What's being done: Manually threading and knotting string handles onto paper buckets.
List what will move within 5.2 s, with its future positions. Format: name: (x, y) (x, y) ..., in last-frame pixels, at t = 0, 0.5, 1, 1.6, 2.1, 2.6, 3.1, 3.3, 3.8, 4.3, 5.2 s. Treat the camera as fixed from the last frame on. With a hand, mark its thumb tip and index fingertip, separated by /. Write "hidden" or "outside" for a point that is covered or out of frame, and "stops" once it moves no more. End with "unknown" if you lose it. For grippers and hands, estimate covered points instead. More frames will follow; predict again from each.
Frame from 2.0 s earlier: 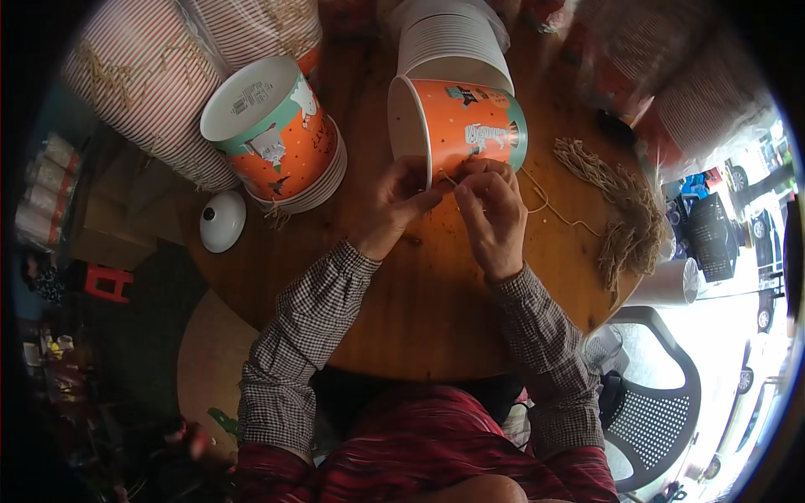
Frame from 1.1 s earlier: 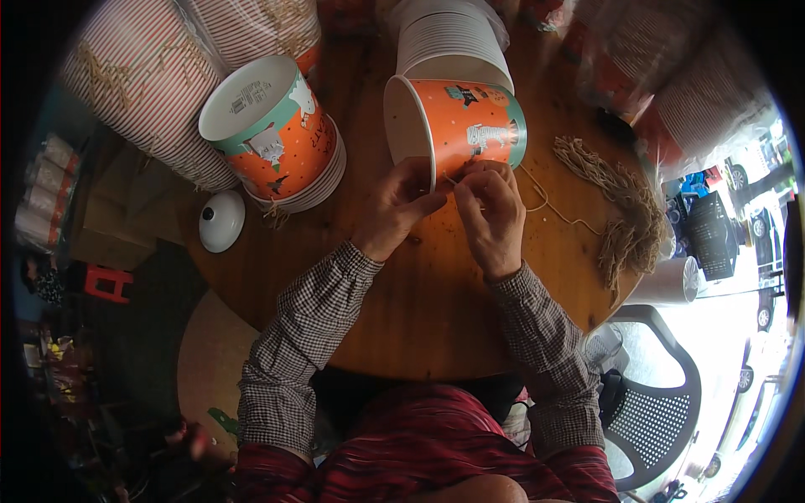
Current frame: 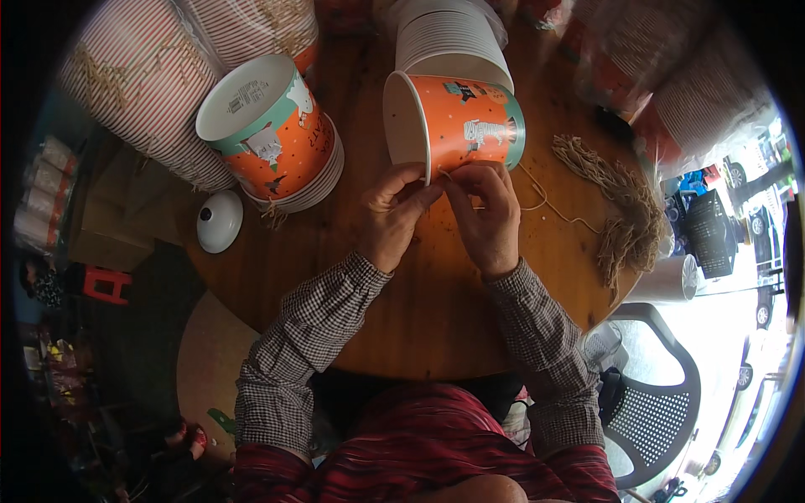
orange printed paper bucket: (454, 124) (452, 127) (422, 134) (421, 135) (421, 136) (418, 134) (416, 132) (416, 131) (413, 130) (435, 130) (424, 126)
piece of twine string: (533, 206) (532, 206) (531, 207) (529, 209) (528, 209) (527, 209) (527, 208) (466, 196) (447, 194) (460, 191) (442, 188)
left hand: (435, 188)/(439, 169) (440, 189)/(433, 162) (433, 187)/(438, 185) (428, 185)/(428, 178) (429, 186)/(433, 179) (418, 178)/(419, 175) (450, 201)/(446, 177) (450, 200)/(441, 161) (444, 197)/(439, 164) (451, 206)/(458, 192) (431, 189)/(439, 176)

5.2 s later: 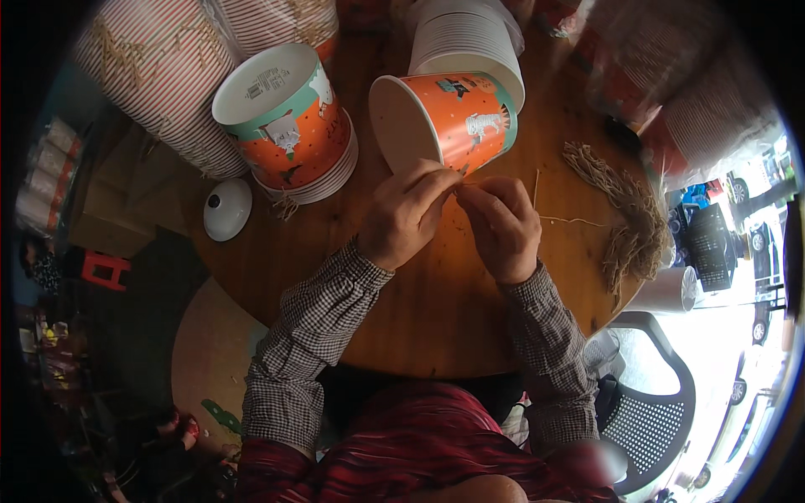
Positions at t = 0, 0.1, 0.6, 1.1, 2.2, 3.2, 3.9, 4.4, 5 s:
piece of twine string: (459, 185) (461, 187) (473, 196) (464, 189) (468, 199) (465, 210) (458, 212) (463, 215) (457, 216)
left hand: (448, 186)/(457, 173) (450, 188)/(459, 176) (465, 198)/(464, 190) (453, 186)/(454, 184) (458, 184)/(469, 193) (456, 184)/(460, 189) (457, 187)/(459, 190) (458, 191)/(462, 185) (456, 192)/(456, 184)
right hand: (469, 200)/(466, 190) (473, 198)/(471, 189) (482, 188)/(482, 178) (470, 200)/(474, 179) (466, 207)/(470, 201) (468, 195)/(471, 191) (470, 198)/(477, 191) (474, 197)/(479, 193) (465, 200)/(471, 192)

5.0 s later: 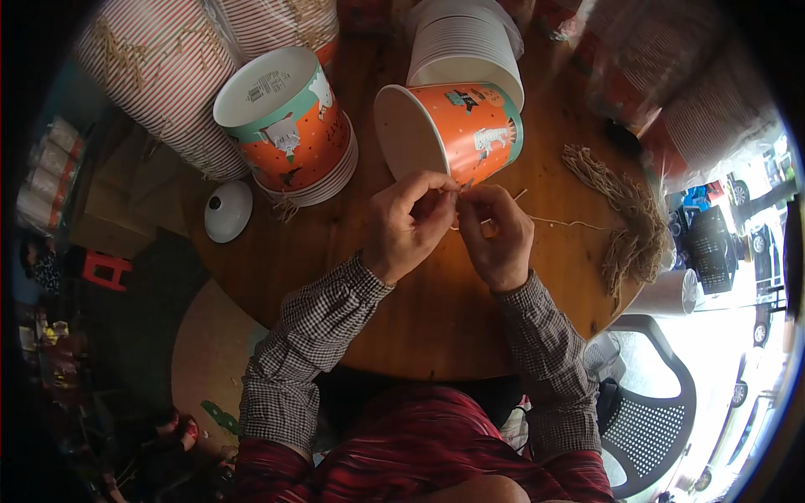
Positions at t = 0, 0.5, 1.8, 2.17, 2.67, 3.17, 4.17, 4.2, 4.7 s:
orange printed paper bucket: (450, 135) (454, 134) (446, 129) (445, 130) (449, 132) (450, 131) (451, 137) (453, 138) (538, 204)
piece of twine string: (455, 220) (462, 219) (459, 202) (452, 200) (466, 216) (447, 193) (427, 251) (429, 254) (440, 306)
left hand: (454, 195)/(455, 187) (452, 199)/(458, 200) (436, 178)/(436, 177) (425, 172)/(423, 170) (454, 203)/(462, 200) (438, 185)/(451, 184) (428, 190)/(442, 199) (428, 195)/(442, 203) (455, 221)/(457, 222)
right hand: (464, 204)/(470, 196) (471, 199)/(472, 192) (476, 193)/(476, 190) (468, 200)/(471, 199) (482, 192)/(487, 186) (444, 209)/(455, 196) (434, 309)/(429, 308) (433, 312)/(428, 310) (426, 278)/(424, 260)

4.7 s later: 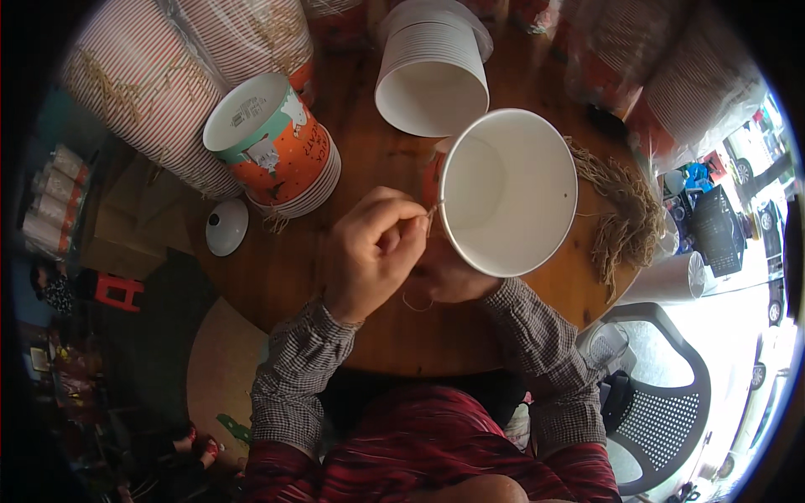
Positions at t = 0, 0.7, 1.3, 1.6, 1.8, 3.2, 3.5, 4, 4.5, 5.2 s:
orange printed paper bucket: (501, 192) (403, 133) (437, 141) (453, 147) (461, 147) stops
piece of twine string: (415, 299) (437, 278) (400, 276) (430, 271) (483, 227) (507, 212) (399, 210) (399, 235) (406, 233) (492, 223)
left hand: (419, 216)/(420, 217) (430, 185)/(445, 188) (402, 186)/(419, 193) (424, 195)/(465, 223) (462, 224)/(479, 253) (411, 209)/(407, 226) (387, 176)/(379, 210) (396, 198)/(386, 205) (398, 212)/(395, 207) (385, 126)/(420, 125)
right hand: (404, 275)/(402, 258) (435, 258)/(434, 258) (402, 335)/(389, 335) (467, 248)/(454, 248) (527, 185)/(512, 186) (436, 228)/(437, 222) (416, 214)/(416, 216) (407, 212)/(405, 211) (407, 216)/(408, 216) (539, 207)/(538, 203)

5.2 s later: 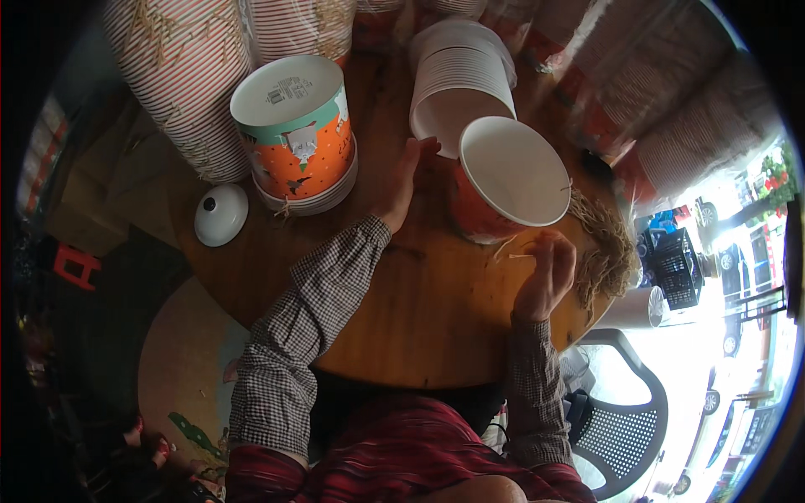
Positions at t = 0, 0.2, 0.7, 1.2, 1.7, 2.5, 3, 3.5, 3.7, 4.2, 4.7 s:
orange printed paper bucket: (507, 180) (512, 195) (472, 210) (462, 195) (467, 166) (472, 168) (469, 163) (470, 160) (472, 172) (475, 172) (483, 176)
piece of twine string: (506, 248) (512, 220) (524, 166) (529, 165) (494, 183) (472, 121) (418, 200) (441, 188) (442, 197) (444, 192) (468, 188)
left hand: (411, 140)/(438, 144) (415, 155)/(439, 161) (407, 181)/(377, 133) (427, 234)/(406, 174) (408, 184)/(409, 163) (406, 182)/(415, 166) (419, 194)/(417, 170) (442, 200)/(450, 188) (444, 203)/(454, 191) (442, 203)/(452, 191) (457, 234)/(428, 237)
right hand: (546, 238)/(545, 234) (554, 218)/(554, 209) (517, 171)/(512, 175) (527, 170)/(523, 171) (523, 175)/(516, 176) (558, 202)/(556, 192) (437, 252)/(432, 251) (467, 215)/(460, 225) (466, 216)/(459, 227) (461, 224)/(461, 229) (455, 247)/(455, 236)

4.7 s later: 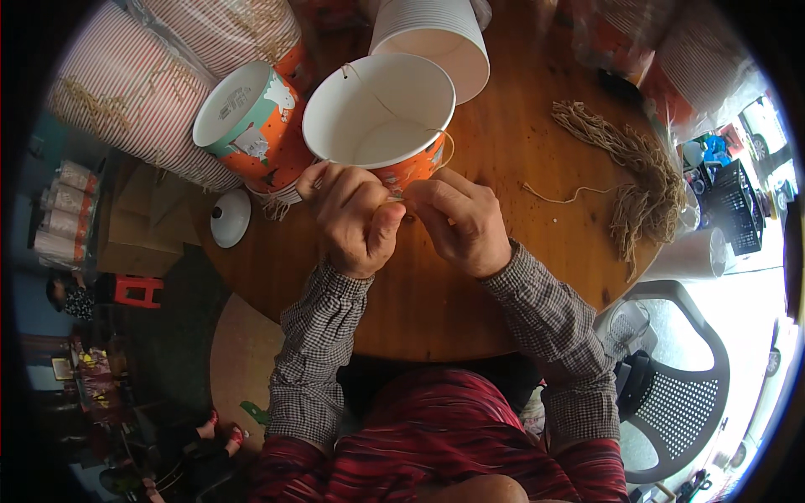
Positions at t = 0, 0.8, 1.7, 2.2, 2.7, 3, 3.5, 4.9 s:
orange printed paper bucket: (381, 121) (385, 118) (383, 119) (389, 119) (400, 110) (400, 113) (403, 120) (433, 422)
piece of twine string: (445, 136) (435, 132) (429, 144) (433, 148) (439, 149) (432, 152) (424, 153) (454, 333)
left hand: (404, 192)/(385, 201) (406, 183)/(401, 178) (394, 164)/(395, 146) (409, 171)/(407, 153) (421, 167)/(428, 152) (415, 168)/(419, 160) (416, 155)/(402, 153) (441, 432)/(445, 420)
right hand: (424, 205)/(414, 194) (419, 195)/(424, 184) (439, 162)/(433, 169) (440, 160)/(433, 171) (440, 159)/(431, 173) (438, 160)/(430, 174) (453, 165)/(458, 154) (455, 440)/(457, 428)

